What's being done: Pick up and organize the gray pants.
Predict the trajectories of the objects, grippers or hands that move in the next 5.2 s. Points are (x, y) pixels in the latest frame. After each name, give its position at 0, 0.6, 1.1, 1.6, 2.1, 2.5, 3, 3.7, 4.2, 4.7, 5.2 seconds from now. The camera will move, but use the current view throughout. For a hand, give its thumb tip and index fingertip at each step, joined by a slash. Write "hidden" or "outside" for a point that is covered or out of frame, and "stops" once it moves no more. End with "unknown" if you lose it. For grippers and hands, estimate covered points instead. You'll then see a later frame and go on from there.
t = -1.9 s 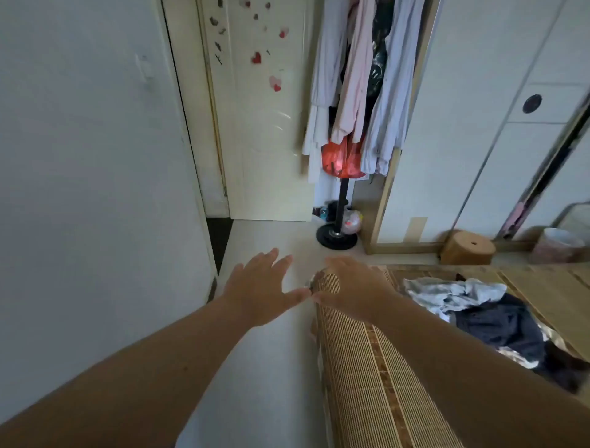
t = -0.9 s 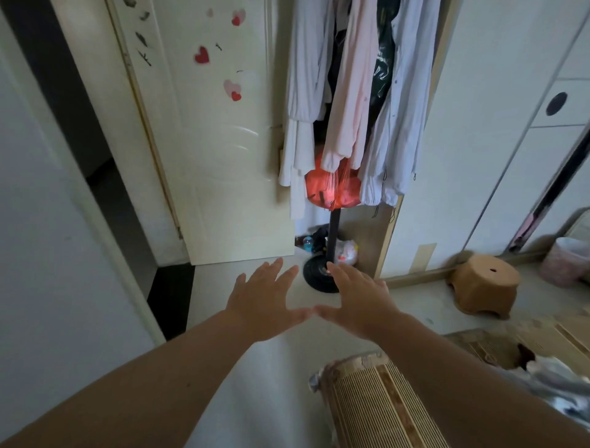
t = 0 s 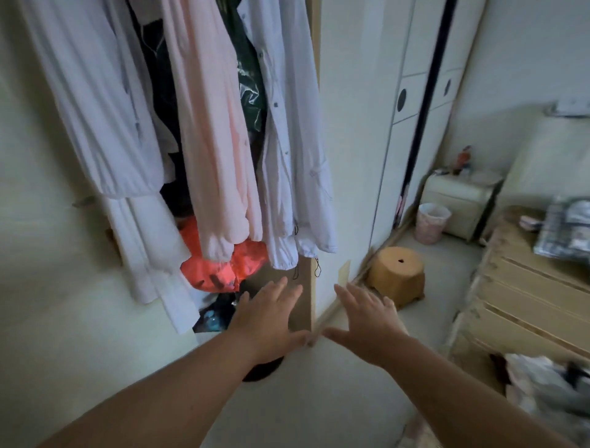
gray patterned pants: (556, 408) (556, 408) (556, 408) (556, 408) (556, 408) (556, 408) (583, 425) outside outside outside outside
left hand: (312, 332)/(300, 280) (403, 257)/(404, 228) (515, 241)/(523, 219) (557, 247)/outside outside outside outside outside outside outside outside
right hand: (321, 325)/(336, 277) (407, 252)/(430, 230) (503, 229)/(541, 224) (562, 255)/outside outside outside outside outside outside outside outside

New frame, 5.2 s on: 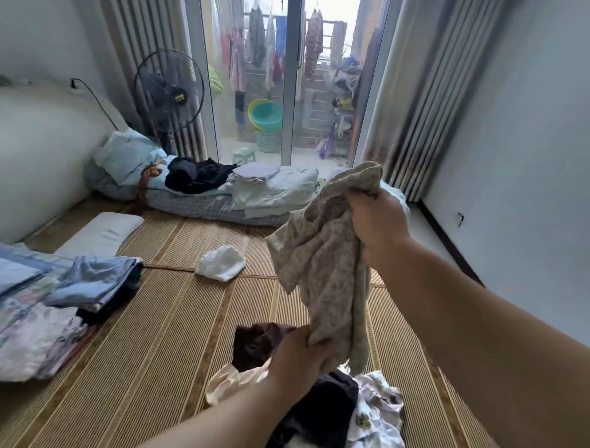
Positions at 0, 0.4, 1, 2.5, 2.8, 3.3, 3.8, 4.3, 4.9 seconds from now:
gray patterned pants: (327, 263) (335, 360) (362, 347) (322, 285) (330, 272) (299, 313) (309, 304) (308, 295) (310, 297)
left hand: (338, 347)/(331, 343) (335, 299)/(342, 303) (350, 326)/(341, 263) (288, 209)/(292, 219) (269, 202)/(264, 217) (242, 217)/(261, 208) (238, 221)/(240, 231) (287, 209)/(275, 195) (358, 159)/(373, 221)
right hand: (340, 185)/(338, 192) (340, 293)/(343, 276) (353, 288)/(348, 292) (405, 243)/(385, 225) (392, 215)/(370, 198) (365, 262)/(333, 223) (369, 218)/(375, 214) (373, 198)/(382, 204) (335, 198)/(338, 194)

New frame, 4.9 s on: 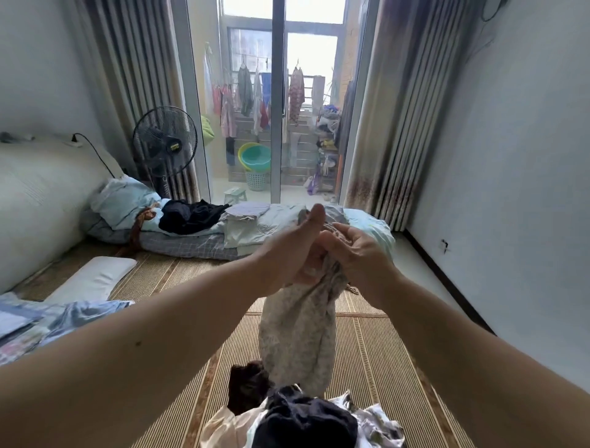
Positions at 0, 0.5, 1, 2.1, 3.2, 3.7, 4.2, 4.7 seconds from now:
gray patterned pants: (300, 323) (341, 375) (386, 406) outside outside outside outside outside
left hand: (327, 206)/(345, 252) (335, 315)/(350, 298) (430, 329)/(418, 328) outside outside outside outside outside
right hand: (314, 235)/(318, 231) (367, 301)/(351, 270) (509, 347)/(505, 347) outside outside outside outside outside

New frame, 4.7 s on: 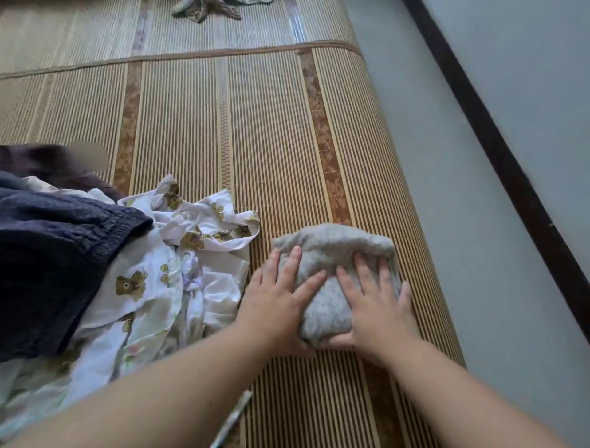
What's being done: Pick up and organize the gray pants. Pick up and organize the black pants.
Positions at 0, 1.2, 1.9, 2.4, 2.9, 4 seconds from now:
gray patterned pants: (332, 277) (335, 175) stops
black dotted pants: (55, 263) (55, 263) outside outside outside hidden
white bear-pattern top: (166, 263) (166, 263) outside outside stops
pile of mixed clothes: (74, 342) (35, 340) outside outside stops
left hand: (316, 346)/(326, 263) (102, 346)/(61, 267) outside outside unknown
right hand: (316, 337)/(343, 257) (48, 335)/(122, 241) outside outside unknown

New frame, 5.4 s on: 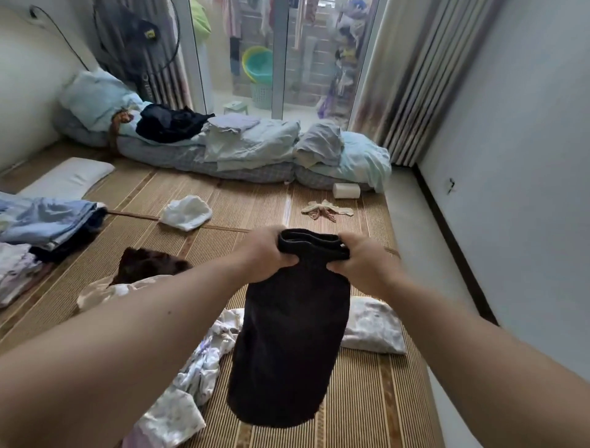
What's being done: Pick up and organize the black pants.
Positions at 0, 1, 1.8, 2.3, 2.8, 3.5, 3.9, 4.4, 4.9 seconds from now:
black dotted pants: (290, 333) (291, 375) (290, 373) (294, 418) (284, 415) (349, 360) (363, 323) (370, 320) (370, 320)
left hand: (299, 258)/(300, 247) (281, 431)/(282, 417) (271, 423)/(288, 389) (276, 395)/(271, 398) (273, 394)/(241, 380) (331, 352)/(328, 322) (362, 324)/(351, 303) (352, 328)/(343, 299) (223, 364)/(219, 338)
right hand: (328, 263)/(327, 253) (308, 426)/(303, 414) (307, 422)/(298, 385) (315, 384)/(313, 388) (295, 385)/(307, 385) (363, 353)/(362, 327) (372, 323)/(387, 306) (356, 328)/(371, 305) (238, 365)/(242, 336)

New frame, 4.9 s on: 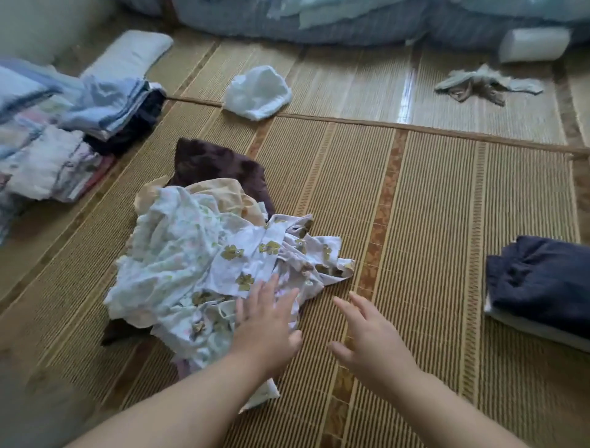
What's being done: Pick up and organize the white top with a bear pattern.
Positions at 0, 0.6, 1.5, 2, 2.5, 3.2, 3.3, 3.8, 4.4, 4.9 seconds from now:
white bear-pattern top: (272, 254) (285, 253) (508, 100) outside (279, 334) (543, 283) (502, 294) outside (400, 414) (390, 396)
left hand: (300, 325)/(296, 282) (221, 293)/(226, 291) unknown
right hand: (325, 337)/(333, 287) (253, 277)/(247, 281) unknown

